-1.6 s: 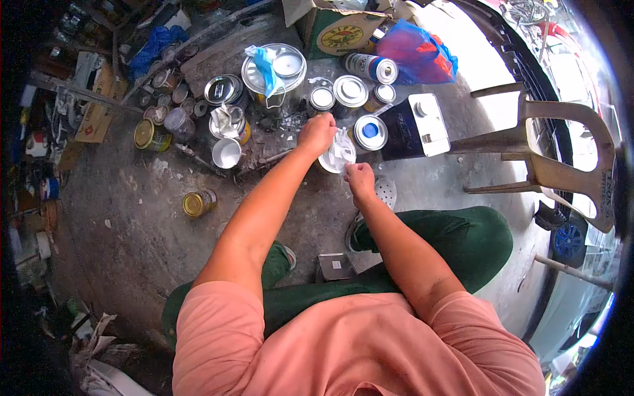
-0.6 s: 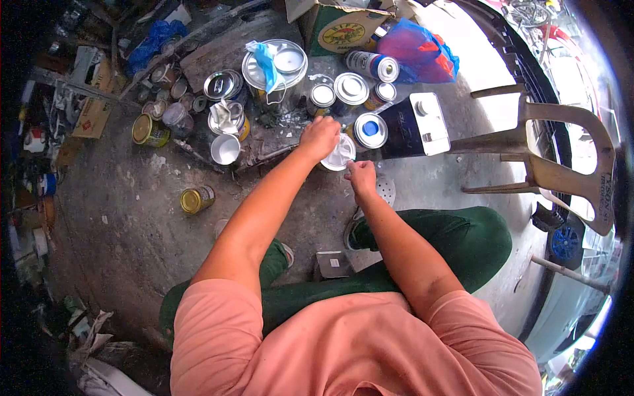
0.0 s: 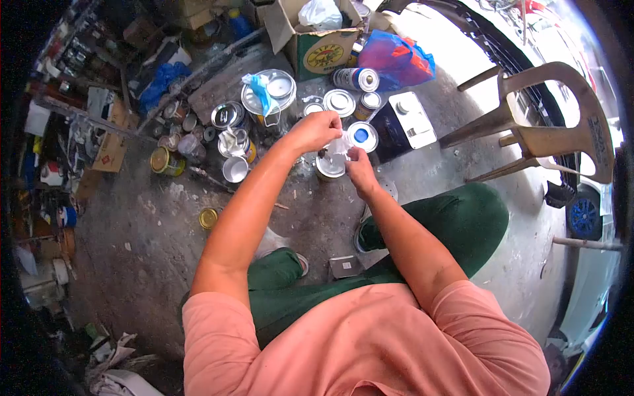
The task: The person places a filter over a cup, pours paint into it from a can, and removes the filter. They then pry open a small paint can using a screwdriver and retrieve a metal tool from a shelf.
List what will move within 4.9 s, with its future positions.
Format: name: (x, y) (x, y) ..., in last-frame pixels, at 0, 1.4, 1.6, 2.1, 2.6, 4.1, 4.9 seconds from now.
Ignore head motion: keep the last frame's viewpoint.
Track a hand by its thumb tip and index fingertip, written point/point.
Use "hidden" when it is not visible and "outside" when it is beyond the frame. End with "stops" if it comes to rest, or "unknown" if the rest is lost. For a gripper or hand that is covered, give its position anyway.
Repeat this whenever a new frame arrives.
white filter cloth: (339, 146) (332, 165) (332, 165) (330, 166) (333, 165) (332, 158) (335, 164)
left hand: (341, 134)/(336, 131) (318, 175)/(316, 167) (316, 181)/(312, 173) (308, 164)/(303, 156) (318, 173)/(317, 167) (316, 162)/(315, 155) (313, 183)/(319, 177)
right hand: (346, 164)/(348, 148) (352, 158)/(354, 157) (352, 160)/(354, 159) (355, 161)/(359, 155) (355, 161)/(355, 160) (352, 151)/(353, 146) (362, 160)/(362, 158)

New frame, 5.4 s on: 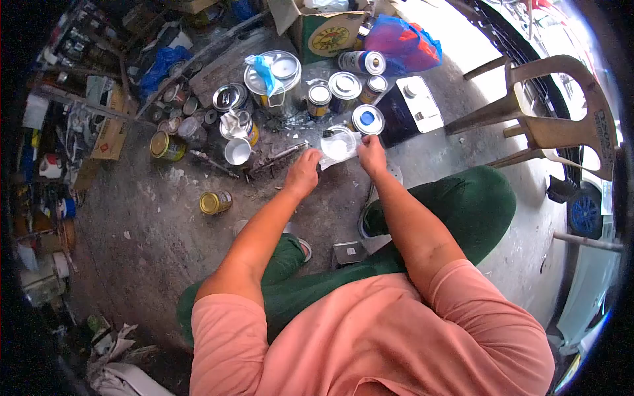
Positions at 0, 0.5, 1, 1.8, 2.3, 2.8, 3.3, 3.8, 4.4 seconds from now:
left hand: (312, 167)/(322, 155) (311, 135)/(312, 108) (199, 202)/(174, 197) (220, 206)/(208, 187) (208, 217)/(194, 200) (213, 219)/(197, 205) (220, 215)/(206, 198) (227, 201)/(216, 184) (248, 170)/(244, 158)
right hand: (360, 145)/(366, 140) (365, 116)/(373, 114) (312, 107)/(314, 101) (442, 94)/(444, 88) (406, 247)/(408, 243) (401, 219)/(402, 211) (433, 190)/(430, 189) (317, 166)/(314, 158) (290, 225)/(286, 221)

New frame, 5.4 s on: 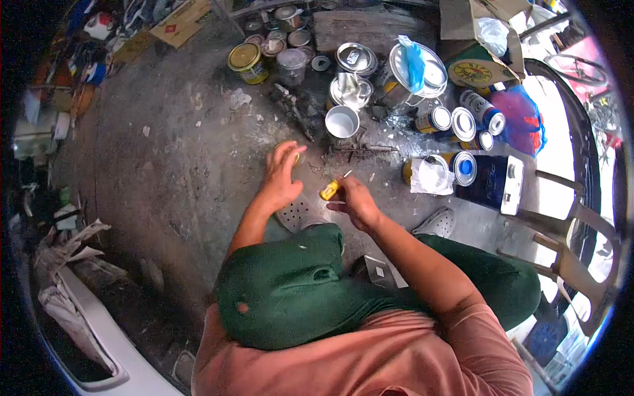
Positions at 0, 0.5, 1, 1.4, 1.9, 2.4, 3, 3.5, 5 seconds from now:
small paint can with gold lid: (296, 158) (302, 167) (312, 179) (315, 179) (315, 179) (320, 182) (317, 182) (314, 182) (312, 176)
left hand: (301, 181)/(302, 148) (306, 178)/(301, 150) (315, 191)/(314, 166) (315, 192)/(314, 167) (317, 188)/(316, 166) (320, 192)/(322, 168) (319, 192)/(315, 166) (320, 189)/(317, 167) (309, 193)/(311, 160)
right hand: (337, 180)/(331, 184) (329, 191)/(335, 190) (326, 195)/(333, 191) (328, 199)/(333, 192) (330, 191)/(331, 190) (333, 192)/(334, 189) (329, 191)/(330, 193) stops

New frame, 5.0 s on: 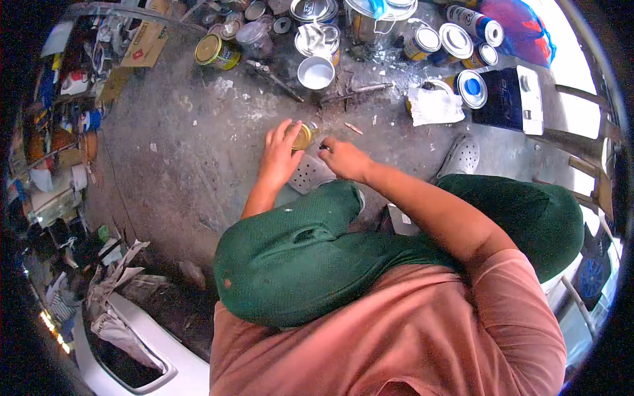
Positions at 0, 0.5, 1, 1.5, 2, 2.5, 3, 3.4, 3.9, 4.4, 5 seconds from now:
stubby yellow screwdriver: (324, 148) (320, 143) (318, 140) (326, 137) (316, 142) (315, 135) (318, 145) (317, 146) (314, 146) (327, 146) (282, 145)
left hand: (305, 154)/(296, 121) (309, 145)/(298, 119) (310, 147)/(307, 124) (309, 146)/(290, 117) (307, 147)/(298, 120) (308, 143)/(296, 118) (308, 150)/(301, 119) (309, 150)/(299, 121) (309, 151)/(299, 121) (310, 157)/(279, 127) (314, 139)/(291, 122)
right hand: (321, 151)/(326, 149) (319, 148)/(323, 146) (320, 147)/(323, 146) (329, 140)/(330, 137) (317, 147)/(321, 146) (321, 144)/(322, 139) (320, 152)/(324, 150) (318, 153)/(323, 153) (321, 156)/(323, 151) (330, 150)/(333, 141) (289, 146)/(282, 137)

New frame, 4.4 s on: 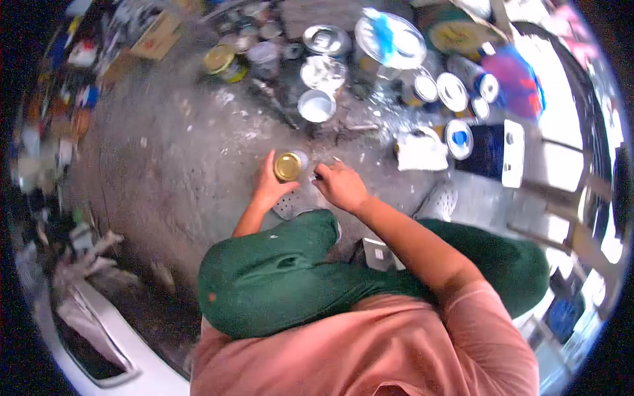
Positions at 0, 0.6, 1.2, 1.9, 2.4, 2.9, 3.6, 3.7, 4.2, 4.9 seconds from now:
stubby yellow screwdriver: (316, 177) (274, 170) (312, 147) (221, 218) (129, 214) (65, 194) (267, 67) (274, 57) (143, 119) hidden
left hand: (296, 184)/(272, 150) (302, 167)/(284, 147) (283, 189)/(262, 169) (246, 256)/(210, 210) (141, 230)/(123, 213) (78, 211)/(53, 174) (268, 75)/(262, 74) (277, 64)/(268, 64) unknown
right hand: (318, 182)/(322, 173) (281, 172)/(276, 163) (301, 153)/(310, 147) (230, 205)/(236, 202) (225, 283)/(220, 242) (398, 260)/(388, 231) (434, 135)/(419, 119) (440, 94)/(427, 78) (571, 349)/(562, 315) (589, 290)/(580, 278)

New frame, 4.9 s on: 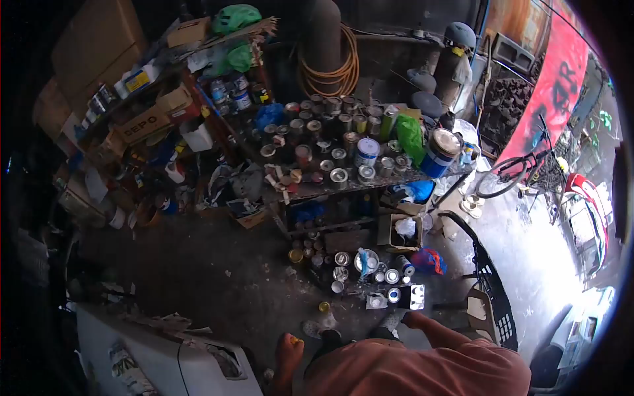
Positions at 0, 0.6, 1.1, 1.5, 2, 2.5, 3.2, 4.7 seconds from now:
stubby yellow screwdriver: (295, 341) (251, 335) (260, 328) (279, 317) (264, 326) (232, 340) hidden hidden
left hand: (301, 342)/(294, 340) (256, 337)/(252, 333) (265, 331)/(259, 325) (282, 322)/(279, 314) (269, 331)/(264, 323) (237, 340)/(230, 336) (195, 250)/(192, 251) (190, 202)/(188, 204)
right hand: (401, 321)/(403, 321) (373, 315)/(377, 313) (373, 321)/(377, 317) (397, 337)/(402, 336) (391, 335)/(392, 335) (355, 316)/(356, 313) (237, 142)/(238, 144) (254, 117)/(252, 119)

